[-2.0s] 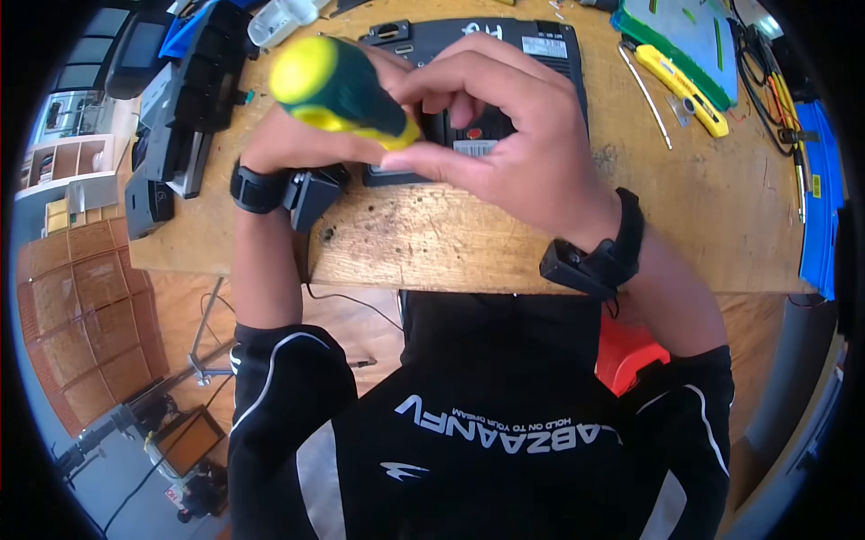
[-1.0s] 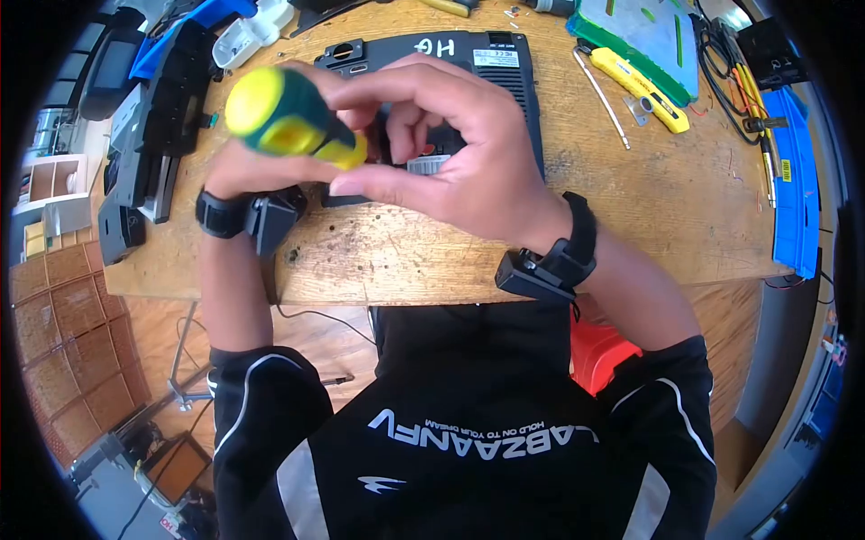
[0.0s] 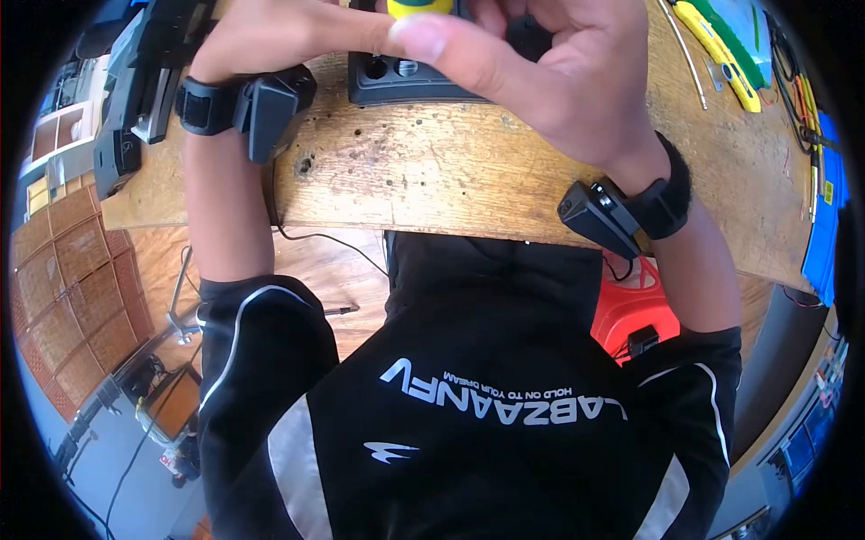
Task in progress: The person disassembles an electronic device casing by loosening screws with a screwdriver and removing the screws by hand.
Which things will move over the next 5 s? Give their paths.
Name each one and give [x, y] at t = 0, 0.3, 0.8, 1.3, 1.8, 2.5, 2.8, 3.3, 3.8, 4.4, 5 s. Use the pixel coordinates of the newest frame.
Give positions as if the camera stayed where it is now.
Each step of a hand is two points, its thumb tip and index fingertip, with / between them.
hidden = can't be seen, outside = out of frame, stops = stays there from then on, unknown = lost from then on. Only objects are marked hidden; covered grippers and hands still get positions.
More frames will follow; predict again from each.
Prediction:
green and yellow screwdriver: [419, 7] [404, 2] outside outside outside outside outside outside outside hidden hidden
small metal screw: hidden hidden hidden hidden [433, 58] [441, 68] [443, 60] [448, 49] [441, 57] outside outside
left hand: [315, 47]/[312, 29] [396, 54]/[396, 15] [409, 46]/outside [438, 46]/outside [401, 53]/[435, 36] [421, 73]/[437, 53] [439, 71]/[433, 44] [426, 58]/[416, 41] [410, 55]/[418, 45] outside outside

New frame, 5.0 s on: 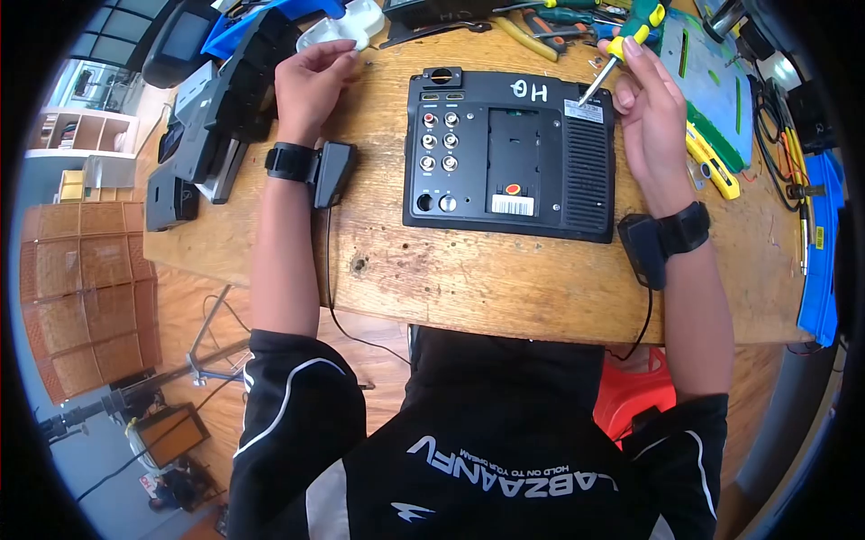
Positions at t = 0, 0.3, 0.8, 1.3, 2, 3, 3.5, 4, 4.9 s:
green and yellow screwdriver: [630, 34] [630, 34] [630, 34] [630, 35] [567, 61] [431, 31] [435, 34] [445, 53] [470, 40]
small metal screw: [382, 77] [369, 61] [371, 60] [371, 60] hidden hidden hidden hidden hidden
left hand: [351, 53]/[352, 47] [358, 61]/[355, 54] [360, 57]/[355, 48] [328, 23]/[354, 27] [455, 102]/[492, 97] [469, 101]/[467, 85] [470, 103]/[467, 89] [482, 115]/[453, 101] [480, 114]/[476, 98]
right hand: [637, 48]/[614, 36] [637, 49]/[614, 37] [636, 48]/[612, 37] [632, 48]/[611, 38] [566, 82]/[542, 53] [566, 74]/[558, 50] [569, 70]/[553, 60] [564, 77]/[549, 65] [518, 144]/[480, 84]

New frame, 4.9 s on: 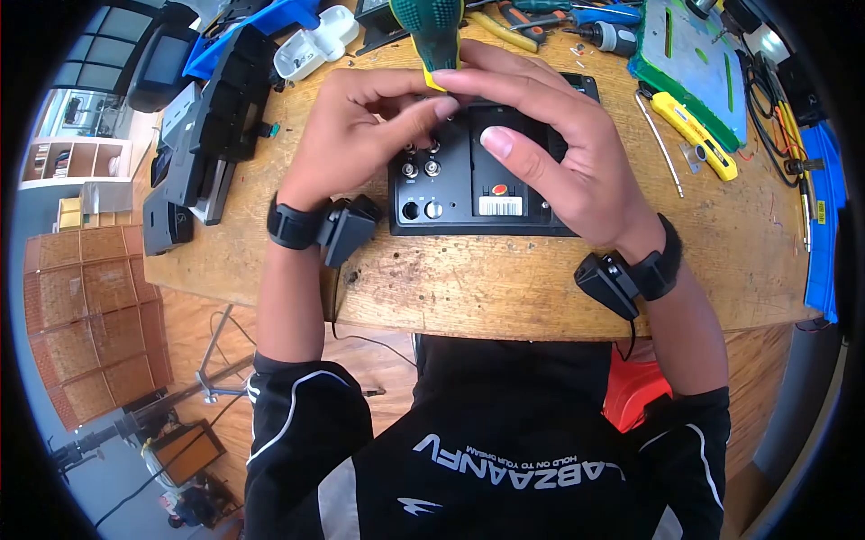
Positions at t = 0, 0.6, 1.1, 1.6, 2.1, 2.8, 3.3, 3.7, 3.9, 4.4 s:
green and yellow screwdriver: [437, 40] [433, 49] [421, 55] [453, 45] [442, 47] [439, 51] [525, 18] [592, 19] stops
small metal screw: [449, 117] [449, 117] [449, 117] [449, 117] [449, 117] [453, 116] [456, 115] [449, 102] [444, 94] [434, 76]
left hand: [456, 115]/[452, 99] [448, 103]/[445, 85] [441, 104]/[439, 85] [441, 108]/[443, 89] [447, 114]/[439, 94] [453, 113]/[441, 89] [441, 125]/[444, 108] [452, 119]/[433, 110] [448, 122]/[438, 107] [419, 89]/[415, 79]
right hand: [494, 145]/[449, 86] [489, 151]/[443, 90] [483, 150]/[440, 83] [486, 150]/[448, 87] [482, 147]/[444, 81] [487, 154]/[440, 95] [528, 101]/[492, 50] [607, 51]/[576, 24] [601, 50]/[569, 25] [590, 50]/[568, 26]

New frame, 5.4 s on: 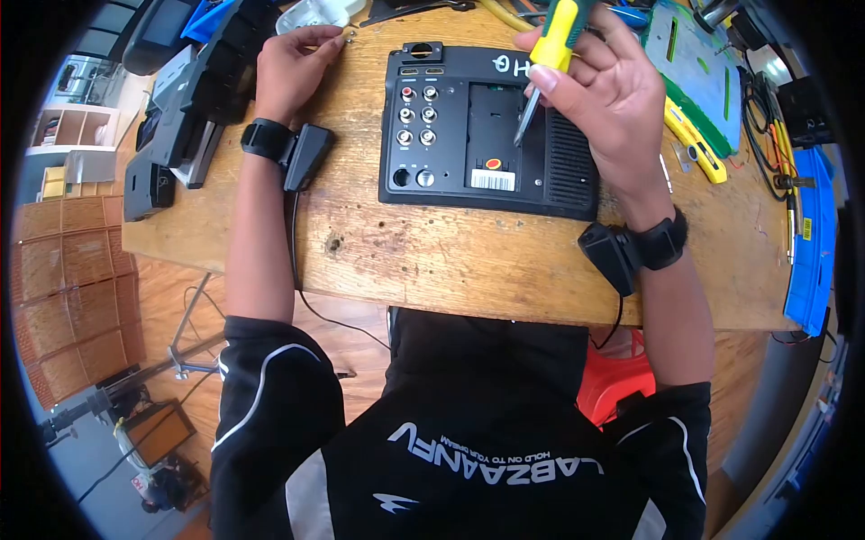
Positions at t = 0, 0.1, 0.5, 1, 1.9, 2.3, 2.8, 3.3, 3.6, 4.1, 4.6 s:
green and yellow screwdriver: [558, 36] [555, 43] [560, 87] [579, 92] [552, 132] [569, 106] [565, 101] [544, 98] [574, 102] [544, 95] [577, 103]
left hand: [338, 41]/[335, 33] [337, 39]/[335, 31] [335, 31]/[330, 24] [340, 22]/[335, 17] [536, 183]/[528, 166] [553, 186]/[536, 168] [548, 181]/[514, 166] [547, 184]/[516, 174] [548, 183]/[525, 161] [550, 188]/[511, 174] [552, 186]/[528, 166]
right hand: [544, 76]/outside [536, 86]/[542, 7] [565, 137]/[521, 67] [570, 159]/[519, 82] [592, 187]/[525, 87] [599, 173]/[520, 65] [570, 172]/[527, 67] [577, 178]/[521, 76] [572, 177]/[519, 81] [571, 161]/[523, 79] [582, 181]/[535, 85]

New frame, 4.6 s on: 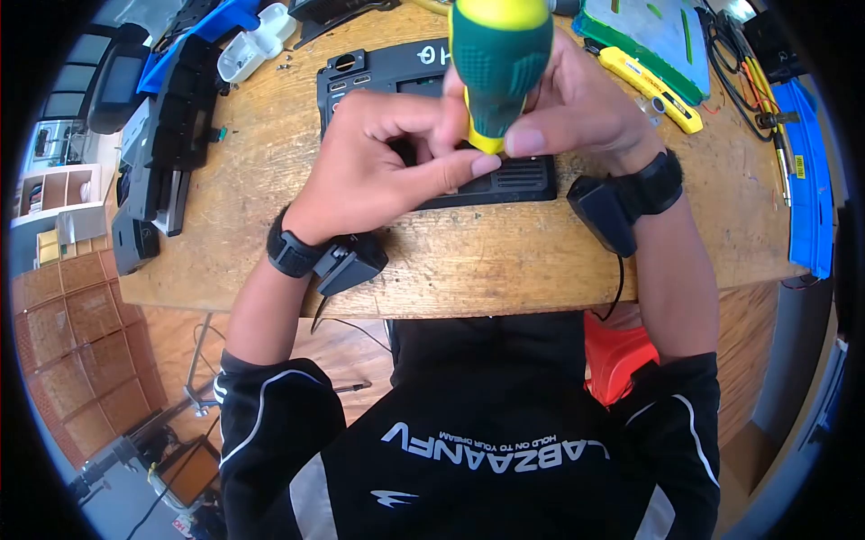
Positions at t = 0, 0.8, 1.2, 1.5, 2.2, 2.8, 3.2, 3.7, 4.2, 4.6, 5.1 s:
green and yellow screwdriver: [496, 78] [470, 75] [448, 77] [463, 68] [520, 19] [510, 20] [510, 18] [513, 2] stops
small metal screw: hidden hidden hidden hidden hidden hidden [480, 128] [347, 76] [285, 63] [281, 70] hidden
left hand: [490, 173]/[460, 157] [492, 173]/[465, 152] [489, 167]/[460, 148] [467, 188]/[487, 160] [483, 180]/[477, 155] [486, 177]/[469, 162] [462, 138]/[454, 126] [264, 52]/[263, 47] [277, 67]/[275, 60] [273, 78]/[272, 69] [277, 71]/[275, 72]
right hand: [510, 163]/[446, 70] [501, 154]/[424, 70] [505, 153]/[419, 64] [507, 114]/[418, 50] [541, 16]/outside [533, 15]/outside [537, 14]/outside [546, 9]/outside [544, 9]/outside [544, 11]/outside [532, 12]/outside

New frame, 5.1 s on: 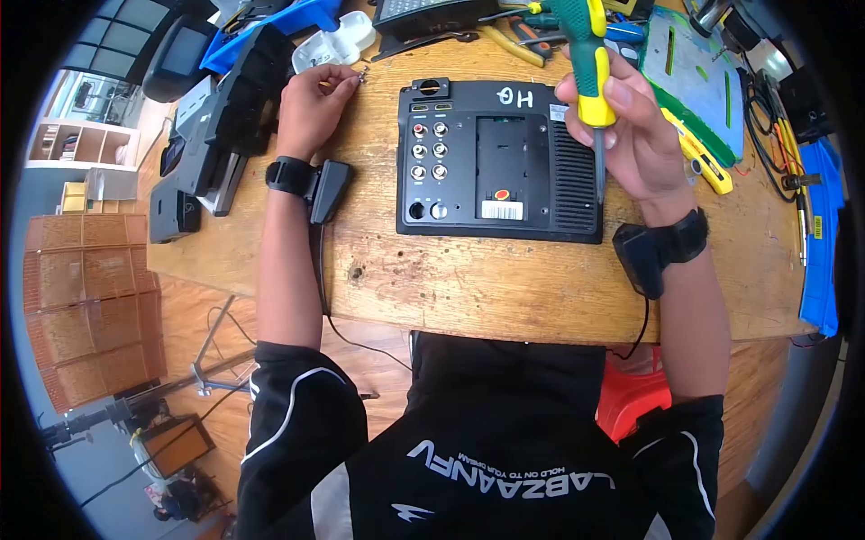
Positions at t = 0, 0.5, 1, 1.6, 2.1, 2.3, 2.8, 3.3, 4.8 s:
green and yellow screwdriver: [591, 70] [589, 69] [585, 76] [584, 75] [584, 77] [583, 77] [578, 81] stops
left hand: [353, 79]/[350, 79] [351, 79]/[346, 77] [355, 81]/[350, 77] [352, 78]/[345, 80] [354, 84]/[346, 85] [348, 84]/[343, 83] [416, 91]/[423, 82] [456, 126]/[451, 116] [455, 131]/[451, 119]
right hand: [611, 81]/[558, 48] [612, 81]/[556, 48] [611, 82]/[562, 53] [610, 83]/[564, 51] [610, 83]/[562, 50] [608, 84]/[561, 49] [594, 86]/[557, 49] stops

